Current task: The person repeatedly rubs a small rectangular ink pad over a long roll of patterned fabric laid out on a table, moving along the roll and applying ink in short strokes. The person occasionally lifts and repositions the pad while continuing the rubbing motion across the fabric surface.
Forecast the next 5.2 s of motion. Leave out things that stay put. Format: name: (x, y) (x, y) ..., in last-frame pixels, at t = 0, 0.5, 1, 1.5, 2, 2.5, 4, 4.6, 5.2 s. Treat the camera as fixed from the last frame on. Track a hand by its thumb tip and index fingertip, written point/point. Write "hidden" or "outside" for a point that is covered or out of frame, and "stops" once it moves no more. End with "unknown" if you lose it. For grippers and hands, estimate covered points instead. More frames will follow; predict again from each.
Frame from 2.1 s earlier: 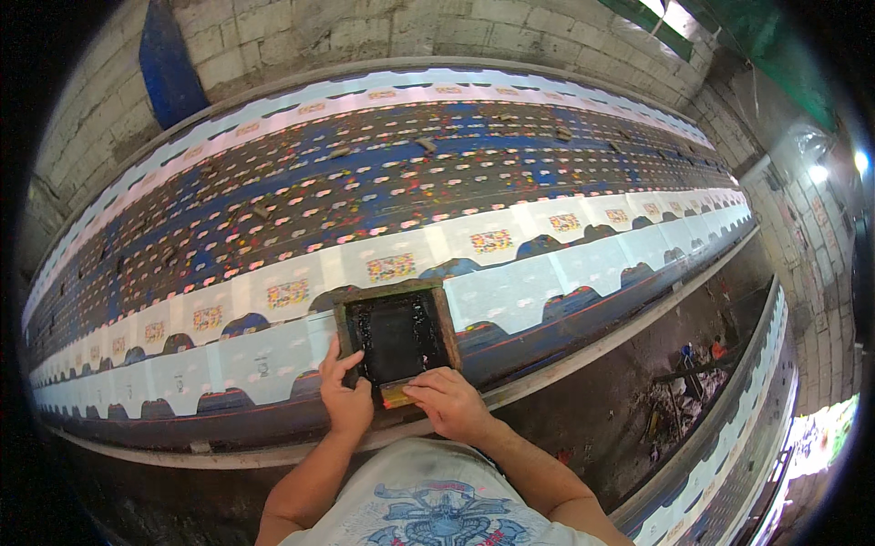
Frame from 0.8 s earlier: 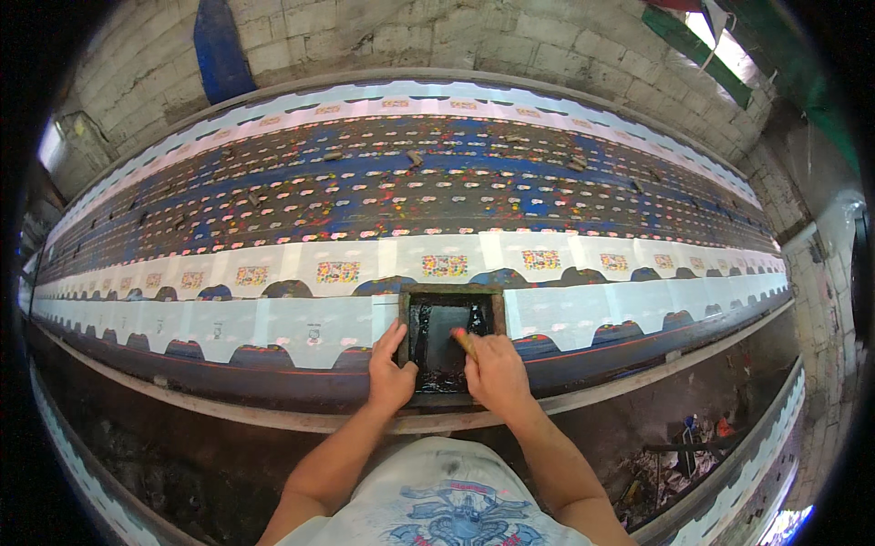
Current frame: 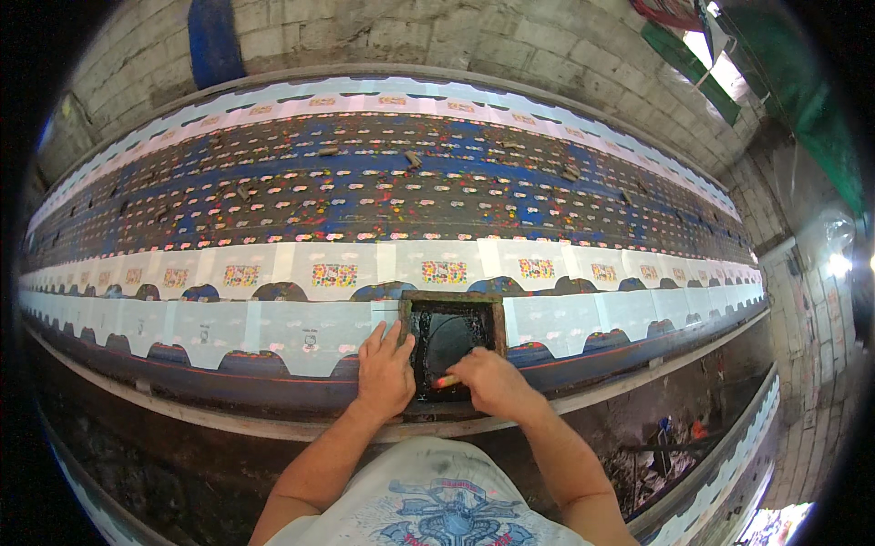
wooden screen-printing frame: (453, 348) (449, 352) (453, 343) (549, 336) (560, 334) (552, 336) (554, 338) (571, 328) (626, 323)
small yellow and orange squeegee: (453, 379) (450, 360) (452, 392) (556, 376) (568, 374) (568, 332) (562, 341) (578, 370) (636, 356)
left hand: (404, 366)/(410, 338) (411, 368)/(408, 339) (403, 375)/(411, 346) (504, 361)/(514, 340) (515, 361)/(521, 345) (520, 359)/(523, 358) (521, 361)/(525, 363) (534, 359)/(540, 358) (595, 345)/(600, 342)
right hand: (471, 386)/(450, 372) (469, 372)/(447, 352) (468, 401)/(462, 385) (566, 385)/(565, 374) (581, 382)/(576, 372) (578, 338)/(567, 334) (574, 349)/(558, 336) (586, 379)/(586, 366) (643, 362)/(642, 353)

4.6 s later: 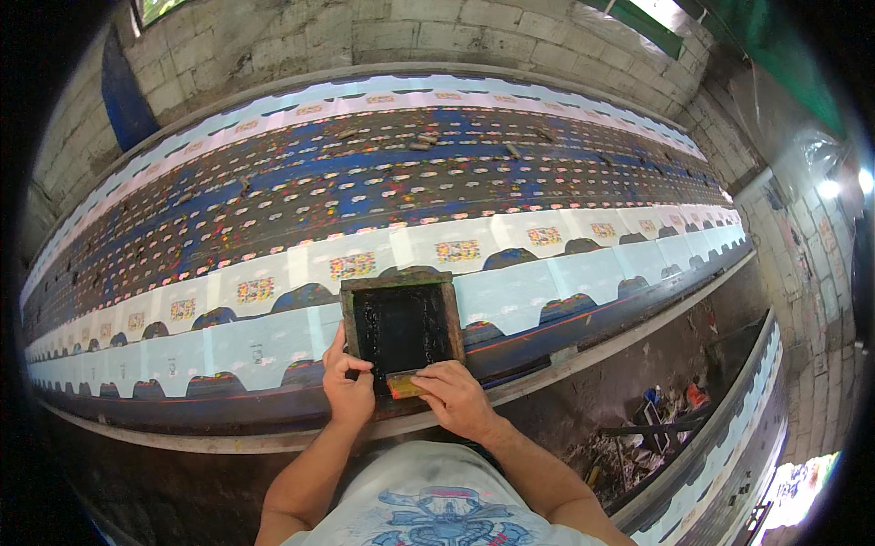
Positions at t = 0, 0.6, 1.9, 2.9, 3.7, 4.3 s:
wooden screen-printing frame: (402, 332) (508, 311) (514, 315) (513, 315) (575, 290) (594, 288)
small yellow and orange squeegee: (409, 385) (521, 355) (504, 280) (521, 337) (589, 326) (611, 319)
left hand: (367, 370)/(367, 370) (469, 343)/(470, 340) (478, 340)/(471, 307) (480, 344)/(476, 312) (545, 326)/(556, 304) (565, 319)/(565, 301)
right hand: (426, 395)/(417, 379) (537, 361)/(531, 350) (516, 288)/(498, 277) (539, 345)/(516, 330) (599, 331)/(601, 318) (623, 323)/(622, 312)

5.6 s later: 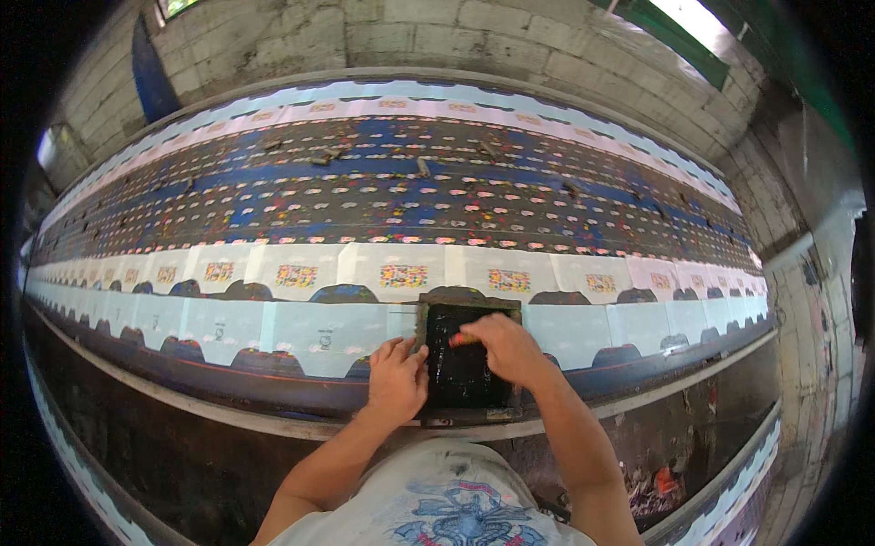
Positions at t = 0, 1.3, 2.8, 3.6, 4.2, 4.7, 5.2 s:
wooden screen-printing frame: (469, 359) (561, 347) (573, 349) (570, 356) (621, 340) (643, 340) (636, 338)
small yellow and orange squeegee: (468, 337) (563, 390) (574, 382) (574, 391) (624, 379) (651, 374) (650, 357)
left hand: (423, 370)/(426, 349) (516, 374)/(525, 355) (540, 363)/(540, 343) (533, 375)/(540, 349) (582, 366)/(596, 347) (609, 360)/(616, 342) (611, 362)/(620, 347)
right hand: (489, 344)/(465, 328) (572, 402)/(570, 387) (588, 386)/(571, 372) (586, 399)/(571, 384) (630, 387)/(630, 374) (658, 381)/(658, 371) (659, 360)/(649, 354)

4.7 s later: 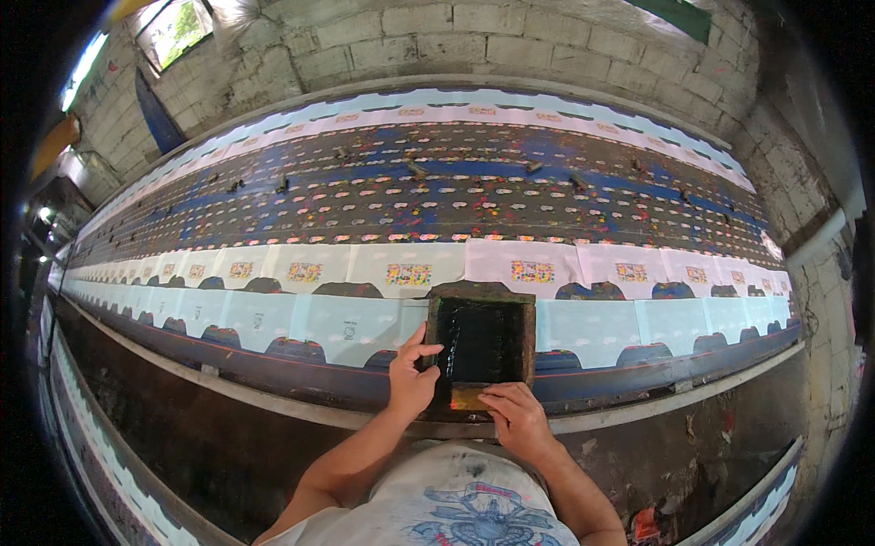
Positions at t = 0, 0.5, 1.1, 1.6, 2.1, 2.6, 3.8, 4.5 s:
wooden screen-printing frame: (479, 351) (484, 347) (485, 355) (487, 355) (487, 355) (483, 350) (588, 346) (589, 349)
small yellow and orange squeegee: (472, 399) (481, 375) (482, 315) (481, 392) (482, 348) (472, 396) (589, 393) (590, 357)
left hand: (433, 369)/(440, 349) (439, 372)/(447, 355) (444, 373)/(447, 366) (444, 372)/(446, 368) (442, 376)/(447, 370) (437, 372)/(446, 355) (549, 368)/(555, 360) (553, 371)/(558, 370)
right hand: (494, 412)/(482, 397) (500, 382)/(480, 371) (500, 327)/(482, 307) (501, 401)/(477, 384) (500, 361)/(477, 341) (490, 406)/(479, 387) (605, 401)/(593, 385) (605, 368)/(591, 348)

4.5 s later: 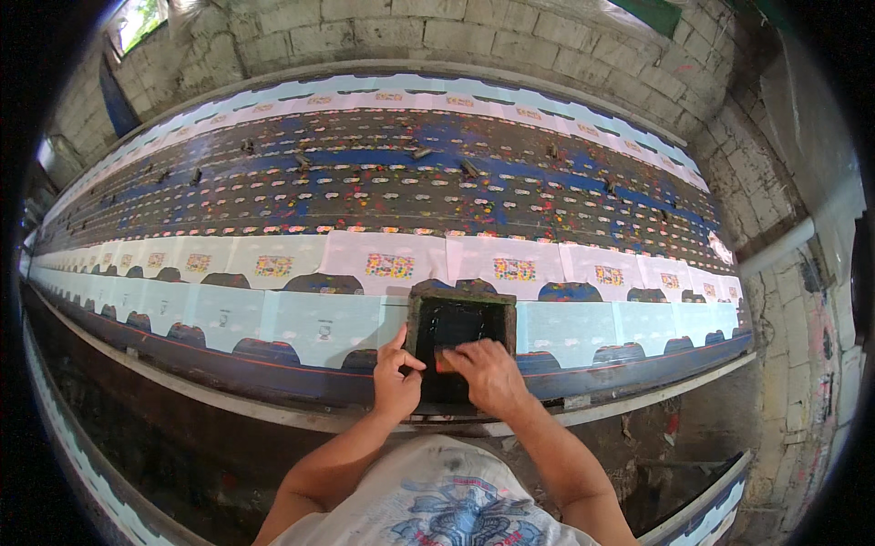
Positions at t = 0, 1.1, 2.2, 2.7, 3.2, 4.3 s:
wooden screen-printing frame: (462, 351) (459, 351) (482, 363) stops
small yellow and orange squeegee: (453, 360) (452, 403) (479, 411) stops
left hand: (415, 372)/(417, 371) (402, 347)/(394, 316) unknown
right hand: (468, 375)/(448, 352) (464, 417)/(450, 395) unknown

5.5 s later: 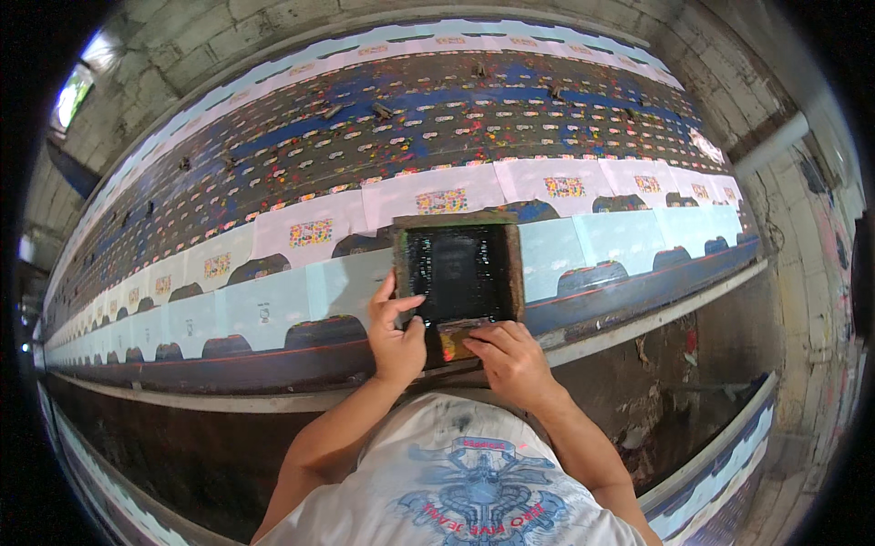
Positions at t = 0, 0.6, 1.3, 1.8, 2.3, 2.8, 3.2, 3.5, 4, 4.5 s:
wooden screen-printing frame: (458, 284) (526, 274) (529, 273) (531, 280) (530, 278) (530, 278) (532, 271) (588, 261) (631, 254) (625, 255)
small yellow and orange squeegee: (463, 341) (534, 323) (542, 309) (525, 240) (541, 306) (530, 295) (536, 322) (592, 308) (637, 296) (640, 292)
left hand: (415, 319)/(420, 300) (483, 313)/(483, 295) (492, 310)/(496, 299) (490, 312)/(494, 307) (490, 313)/(495, 309) (491, 314)/(495, 308) (487, 313)/(491, 307) (546, 296)/(553, 293) (593, 282)/(598, 278) (595, 283)/(600, 279)
right hand: (485, 358)/(471, 342) (559, 331)/(547, 319) (561, 309)/(543, 306) (545, 249)/(524, 238) (564, 307)/(534, 298) (553, 306)/(527, 286) (558, 328)/(544, 311) (607, 315)/(605, 300) (654, 301)/(652, 289) (655, 296)/(644, 285)

